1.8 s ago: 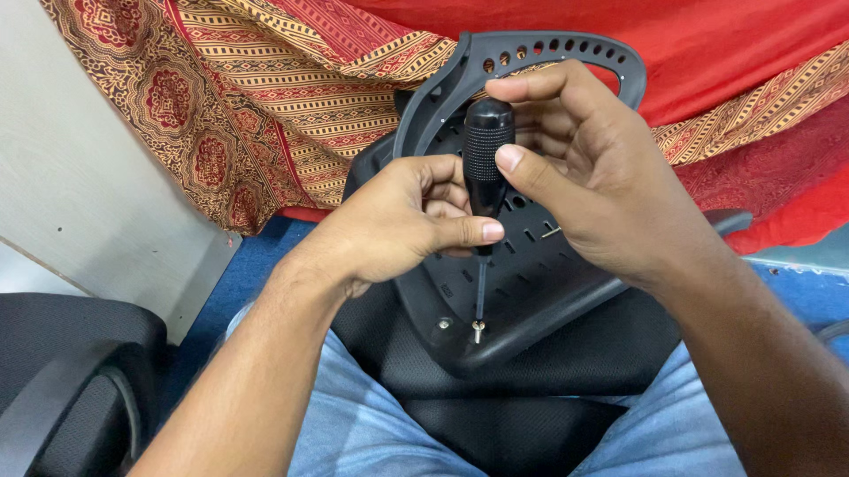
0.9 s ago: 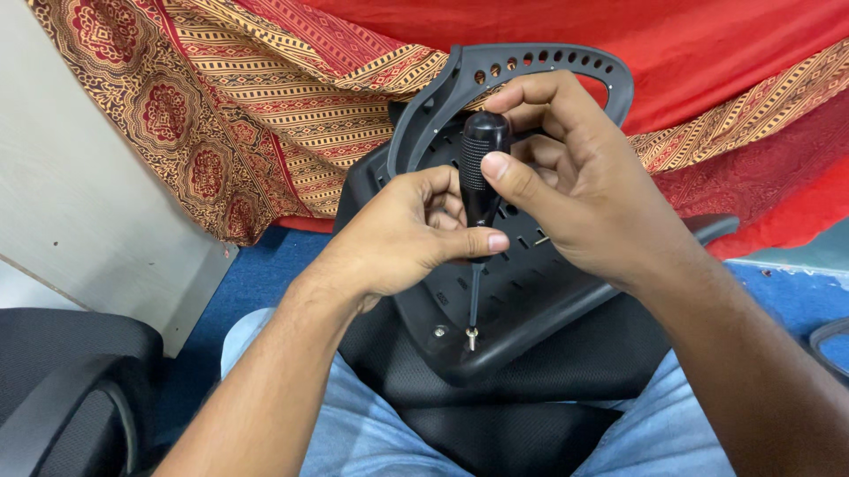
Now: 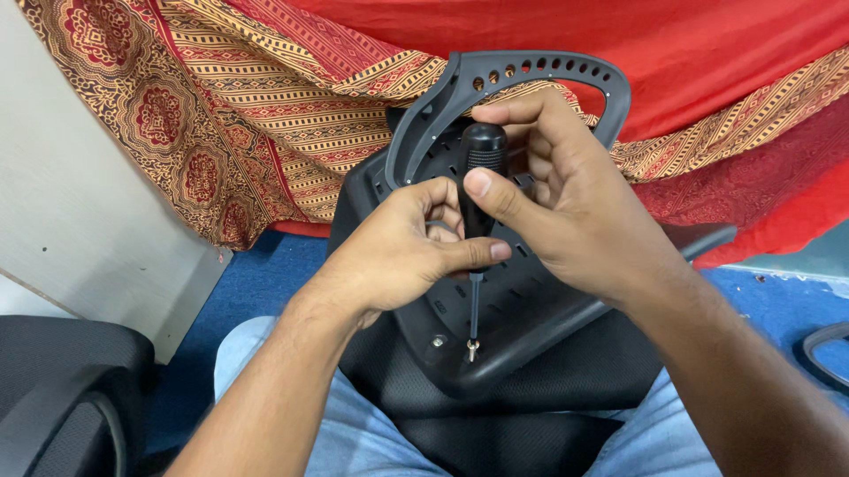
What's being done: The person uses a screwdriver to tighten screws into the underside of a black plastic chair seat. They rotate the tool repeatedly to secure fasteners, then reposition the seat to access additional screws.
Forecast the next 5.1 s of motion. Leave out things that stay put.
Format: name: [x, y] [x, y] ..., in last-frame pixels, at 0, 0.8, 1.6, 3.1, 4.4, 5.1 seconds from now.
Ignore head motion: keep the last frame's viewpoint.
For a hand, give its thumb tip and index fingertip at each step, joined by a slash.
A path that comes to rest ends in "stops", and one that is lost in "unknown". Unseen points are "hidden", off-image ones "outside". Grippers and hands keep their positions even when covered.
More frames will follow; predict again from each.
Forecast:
left hand: [506, 256]/[471, 238] [518, 247]/[471, 234] [518, 243]/[489, 228] [506, 237]/[478, 225] stops
right hand: [471, 181]/[474, 113] [480, 172]/[498, 119] [489, 157]/[508, 117] [472, 170]/[476, 108] [481, 171]/[463, 110] [495, 159]/[480, 110]

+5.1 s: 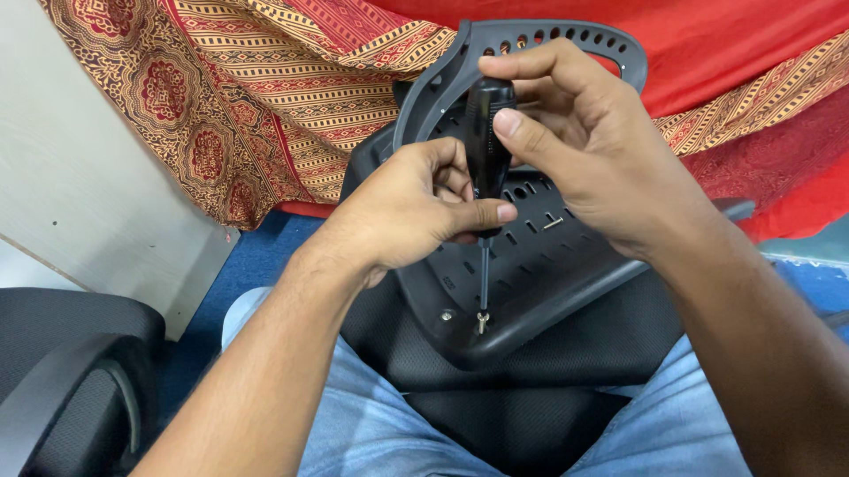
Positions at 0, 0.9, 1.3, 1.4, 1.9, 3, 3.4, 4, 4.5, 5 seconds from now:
left hand: [515, 213]/[488, 195] [514, 220]/[492, 198] [511, 219]/[487, 208] [512, 219]/[482, 209] [516, 215]/[480, 207] [520, 215]/[484, 208] [531, 227]/[516, 199] [528, 216]/[491, 206] [529, 227]/[478, 211] [522, 219]/[497, 197]
right hand: [507, 125]/[493, 74] [502, 127]/[494, 78] [485, 137]/[486, 76] [485, 138]/[490, 77] [500, 116]/[500, 78] [518, 114]/[497, 76] [505, 116]/[506, 75] [514, 100]/[505, 75] [495, 130]/[496, 81] [501, 117]/[492, 65]

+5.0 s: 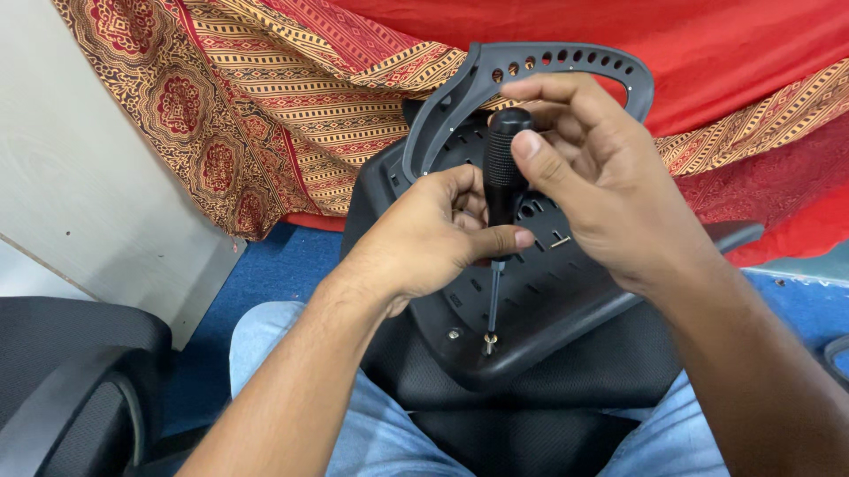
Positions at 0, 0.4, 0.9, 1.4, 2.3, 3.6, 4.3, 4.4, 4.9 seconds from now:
black-handled screwdriver: [501, 205] [505, 206] [506, 207] [511, 205] [515, 213] stops
left hand: [535, 242]/[509, 219] [537, 242]/[514, 220] [536, 245]/[490, 232] [537, 244]/[513, 225] [543, 251]/[523, 230] [537, 250]/[512, 228] [545, 259]/[515, 235] [543, 256]/[509, 237] [540, 259]/[528, 239]
right hand: [517, 145]/[508, 94] [507, 163]/[515, 107] [502, 164]/[513, 100] [523, 157]/[532, 106] [528, 156]/[522, 114] [530, 155]/[528, 104] [527, 165]/[538, 111] [524, 168]/[537, 117] [532, 157]/[519, 117]

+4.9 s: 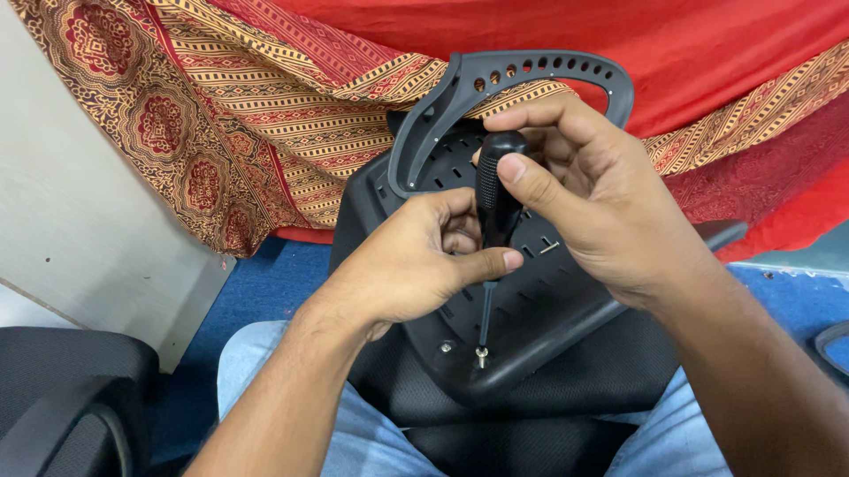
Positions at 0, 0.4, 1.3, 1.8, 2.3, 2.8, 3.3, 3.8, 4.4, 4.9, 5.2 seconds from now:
left hand: [523, 266]/[511, 246] [529, 266]/[491, 252] [534, 257]/[510, 233] [522, 257]/[515, 243] [534, 261]/[511, 234] [525, 264]/[512, 240] [528, 271]/[506, 253] [522, 266]/[507, 243] [530, 273]/[498, 247] [526, 268]/[509, 241] [528, 273]/[508, 250]
right hand: [509, 167]/[494, 127] [501, 175]/[503, 130] [512, 165]/[508, 122] [523, 165]/[506, 125] [507, 175]/[517, 124] [515, 162]/[518, 116] [507, 178]/[508, 132] [518, 160]/[507, 121] [503, 191]/[514, 126] [524, 173]/[512, 115] [510, 178]/[501, 132]

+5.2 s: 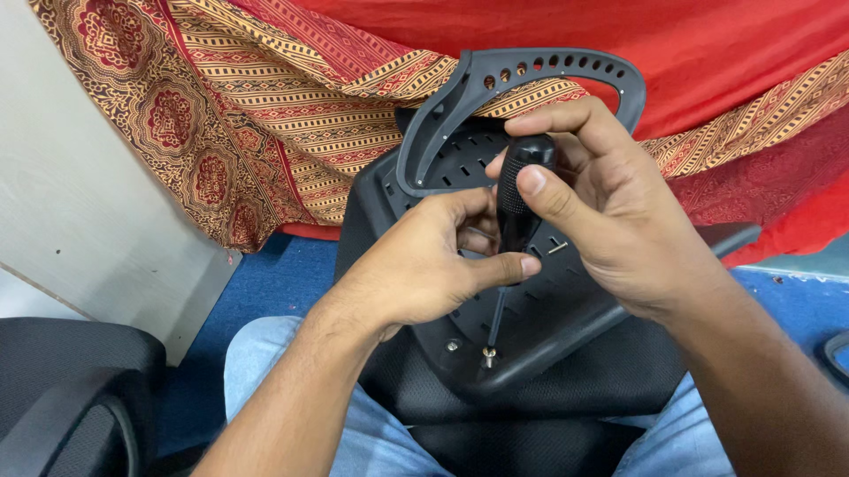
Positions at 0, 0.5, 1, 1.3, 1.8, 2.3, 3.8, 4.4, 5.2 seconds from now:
left hand: [537, 274]/[517, 250] [542, 277]/[512, 250] [539, 278]/[517, 248] [543, 275]/[499, 246] [533, 265]/[512, 247] [546, 276]/[493, 250] [536, 271]/[524, 246] [550, 271]/[511, 244] [547, 276]/[519, 240]
right hand: [521, 178]/[513, 131] [504, 190]/[519, 132] [531, 177]/[526, 130] [517, 188]/[528, 131] [546, 161]/[521, 124] [518, 185]/[525, 130] [544, 167]/[524, 127] [524, 184]/[543, 134] [525, 186]/[540, 134]

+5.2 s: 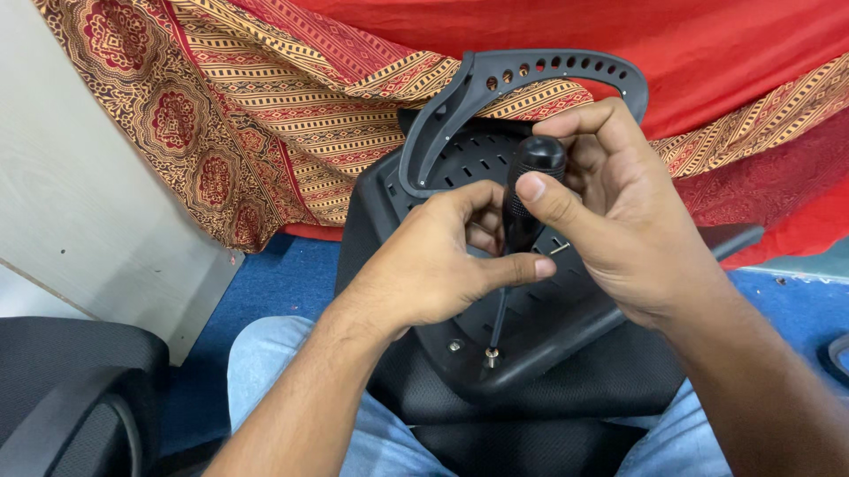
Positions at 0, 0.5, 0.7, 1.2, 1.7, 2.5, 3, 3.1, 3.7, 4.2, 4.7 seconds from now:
left hand: [549, 276]/[520, 240] [532, 273]/[523, 243] [529, 273]/[528, 247] [543, 273]/[506, 247] [531, 275]/[524, 246] [548, 281]/[514, 244] [537, 272]/[538, 232] [536, 276]/[530, 236] [543, 276]/[521, 247] [551, 285]/[520, 240] [544, 276]/[529, 246]
right hand: [526, 187]/[541, 135] [547, 177]/[537, 119] [536, 182]/[522, 128] [521, 192]/[534, 133] [541, 178]/[516, 137] [520, 192]/[543, 140] [545, 176]/[523, 132] [535, 181]/[522, 132] [547, 167]/[539, 126] [536, 181]/[549, 136] [561, 167]/[549, 124]

